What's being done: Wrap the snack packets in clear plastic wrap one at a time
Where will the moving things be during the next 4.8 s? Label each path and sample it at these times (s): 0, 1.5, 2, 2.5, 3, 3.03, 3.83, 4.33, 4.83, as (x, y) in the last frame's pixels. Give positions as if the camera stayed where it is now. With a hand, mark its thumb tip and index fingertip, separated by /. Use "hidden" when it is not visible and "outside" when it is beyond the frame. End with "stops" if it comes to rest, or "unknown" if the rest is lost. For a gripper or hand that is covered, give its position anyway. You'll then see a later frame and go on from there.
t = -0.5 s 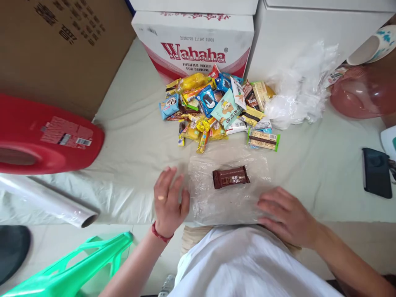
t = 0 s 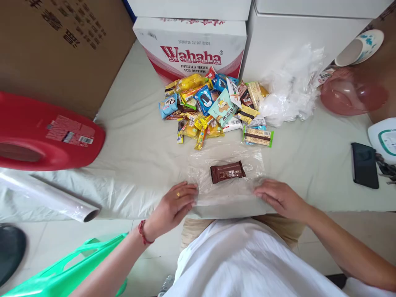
brown chocolate snack packet: (228, 172) (223, 169) (223, 173) (230, 165) (232, 165) (233, 166) (255, 162) (301, 126) (341, 94)
clear plastic wrap sheet: (226, 175) (223, 167) (224, 174) (232, 166) (232, 167) (233, 168) (256, 163) (302, 126) (341, 94)
left hand: (192, 202)/(197, 202) (214, 178)/(219, 181) (205, 173)/(198, 176) (226, 168)/(228, 163) (229, 172)/(225, 168) (229, 172)/(228, 170) (251, 170)/(249, 163) unknown
right hand: (260, 195)/(254, 196) (234, 181)/(216, 175) (231, 184)/(215, 182) (238, 177)/(230, 174) (243, 174)/(243, 176) (241, 175)/(241, 176) (268, 167)/(261, 154) unknown

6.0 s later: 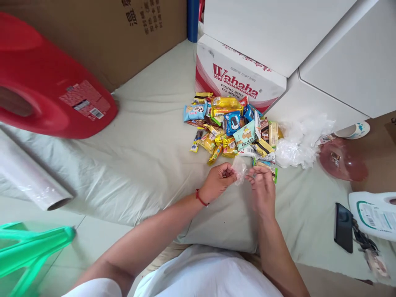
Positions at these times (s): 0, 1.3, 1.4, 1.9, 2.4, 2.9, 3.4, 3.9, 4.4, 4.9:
clear plastic wrap sheet: (240, 170) (242, 169) (243, 166) (254, 178) (246, 177) (251, 183) (247, 188) (240, 192) (236, 195) (237, 203)
left hand: (244, 176)/(234, 176) (233, 168)/(230, 174) (230, 166)/(227, 169) (238, 165)/(236, 168) (240, 181)/(239, 169) (232, 165)/(234, 160) (236, 179)/(227, 175) (216, 181)/(206, 184) (220, 194)/(208, 185) (214, 192)/(209, 187)
right hand: (252, 172)/(251, 168) (256, 176)/(256, 176) (262, 178)/(262, 178) (271, 184)/(271, 183) (272, 186)/(272, 183) (288, 196)/(289, 195) (288, 196)/(288, 195) (284, 182)/(281, 179) (215, 183)/(209, 184) (217, 180)/(213, 182)

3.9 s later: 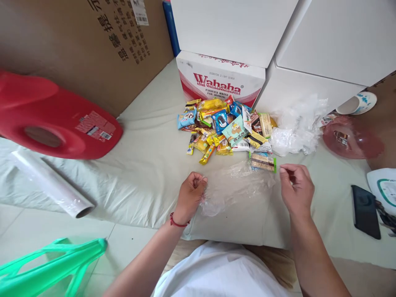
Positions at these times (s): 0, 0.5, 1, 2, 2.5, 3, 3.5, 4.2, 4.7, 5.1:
clear plastic wrap sheet: (236, 186) (234, 189) (236, 197) (226, 205) (227, 202) (223, 202) (222, 199) (229, 202) stops
green-edged cracker packet: (262, 163) (262, 163) (262, 163) (262, 163) (262, 163) (262, 163) (262, 163) (260, 161) (233, 217) (258, 245)
left hand: (210, 178)/(202, 182) (214, 189)/(204, 183) (207, 187)/(206, 185) (193, 196)/(185, 194) (213, 199)/(197, 174) (196, 175)/(190, 176) (228, 204)/(237, 200) (219, 182)/(220, 168) (215, 177)/(217, 164) (213, 176)/(216, 163)
right hand: (277, 169)/(275, 167) (210, 180)/(204, 181) (211, 177)/(208, 179) (277, 220)/(268, 216) (226, 188)/(221, 183) (252, 177)/(251, 179) (248, 175)/(246, 178) (263, 170)/(260, 155) (238, 229)/(232, 206) (263, 259)/(250, 236)

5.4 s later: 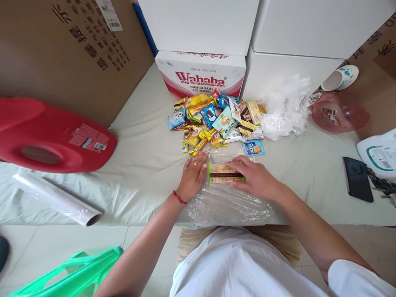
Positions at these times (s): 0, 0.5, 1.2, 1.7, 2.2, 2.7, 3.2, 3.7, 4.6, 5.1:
brown chocolate snack packet: hidden hidden (204, 122) (271, 165) (273, 160) (220, 173) stops
white snack packet: (235, 109) (235, 109) (235, 109) (235, 109) (235, 109) (235, 109) (235, 109) (235, 112) (239, 108) (243, 107)
mint green snack packet: (225, 123) (225, 123) (225, 123) (225, 123) (225, 123) (225, 123) (225, 123) (225, 123) (225, 123) (243, 131)
left hand: (205, 166)/(209, 154) (210, 170)/(212, 159) stops
right hand: (232, 183)/(225, 165) (226, 181)/(223, 166) (214, 115)/(213, 118) (284, 163)/(281, 152) (270, 168)/(266, 153) (222, 184)/(216, 168) (229, 163)/(224, 155) (241, 124)/(240, 123) (242, 107)/(242, 105) (242, 132)/(237, 122)

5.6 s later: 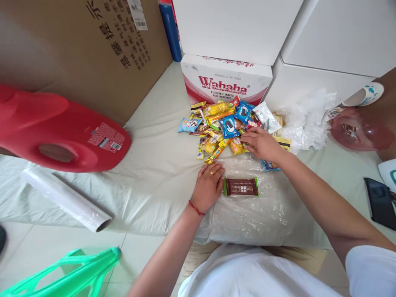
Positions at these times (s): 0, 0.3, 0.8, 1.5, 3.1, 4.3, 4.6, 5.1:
pink snack packet: hidden hidden (235, 124) (235, 124) hidden (238, 183) (236, 183) (239, 186)
blue cookie packet: (229, 126) (228, 122) (254, 121) (252, 129) stops
left hand: (222, 177)/(227, 170) (222, 177)/(227, 170) (219, 175)/(222, 166) (203, 178)/(211, 173) (188, 221)/(196, 217) (206, 193)/(206, 180) (207, 194)/(206, 179) (204, 196)/(204, 181)
right hand: (244, 148)/(238, 145) (224, 144)/(216, 139) (248, 138)/(246, 136) (279, 141)/(271, 143) unknown

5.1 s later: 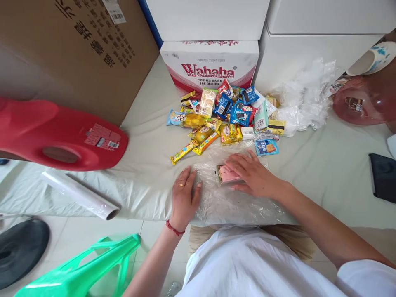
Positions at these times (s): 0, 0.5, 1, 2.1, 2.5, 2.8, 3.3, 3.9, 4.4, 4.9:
clear plastic wrap sheet: (238, 190) (238, 190) (246, 183) (230, 189) (228, 178) (233, 177) (228, 177) (234, 182) (233, 173) (223, 168)
left hand: (199, 184)/(197, 170) (191, 191)/(200, 188) (238, 195)/(240, 181) (194, 175)/(194, 177) (201, 168)/(195, 155) (218, 183)/(228, 174) (205, 183)/(205, 178) (216, 217)/(217, 195) (213, 172)/(212, 177) (183, 149)/(182, 146)
right hand: (233, 184)/(224, 164) (257, 155)/(248, 151) (232, 152)/(232, 153) (240, 179)/(229, 177) (239, 178)/(236, 179) (239, 178)/(230, 178) (233, 178)/(223, 176) (237, 182)/(220, 175) (237, 182)/(222, 183) (236, 174)/(227, 174)

